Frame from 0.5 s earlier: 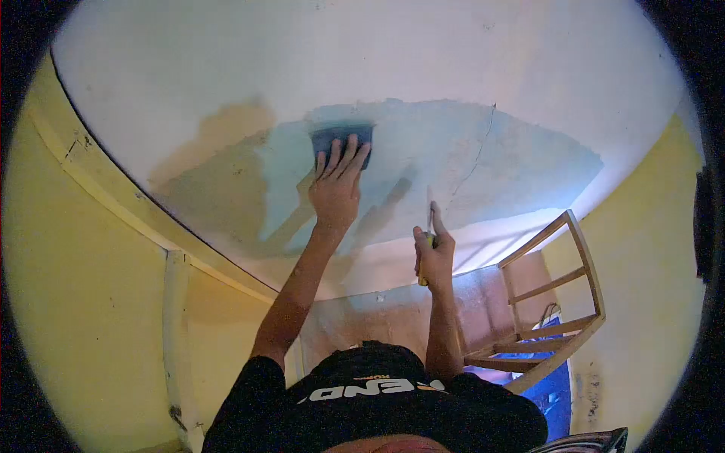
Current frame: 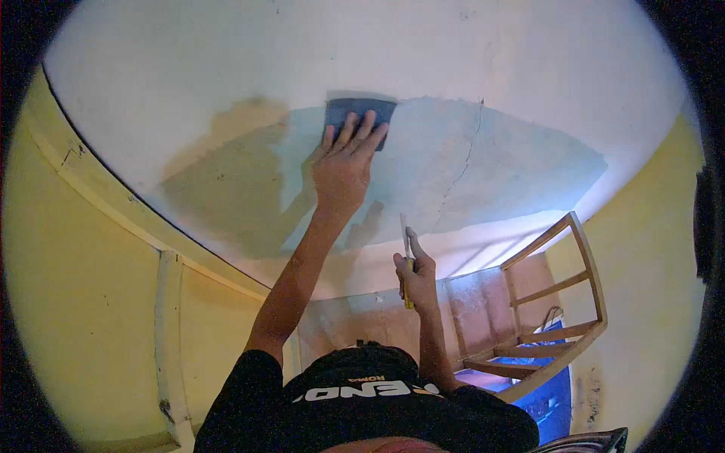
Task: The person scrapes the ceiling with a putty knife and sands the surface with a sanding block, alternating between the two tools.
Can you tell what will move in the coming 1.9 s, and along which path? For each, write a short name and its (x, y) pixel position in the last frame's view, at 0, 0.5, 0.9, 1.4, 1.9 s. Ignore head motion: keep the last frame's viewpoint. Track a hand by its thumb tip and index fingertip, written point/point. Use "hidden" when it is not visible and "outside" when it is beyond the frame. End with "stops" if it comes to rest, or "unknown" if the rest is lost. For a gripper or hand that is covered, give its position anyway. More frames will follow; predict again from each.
dark blue sanding pad: (358, 122) (325, 176) (326, 131) stops
putty knife with yellow handle: (407, 258) (451, 245) (427, 185) (401, 145) (394, 147)
left hand: (368, 151)/(381, 124) (338, 194)/(342, 176) (337, 157)/(347, 132) (342, 159)/(348, 132) (341, 164)/(348, 132)
right hand: (397, 256)/(409, 229) (452, 235)/(460, 218) (416, 194)/(429, 164) (392, 165)/(403, 129) (383, 166)/(392, 130)

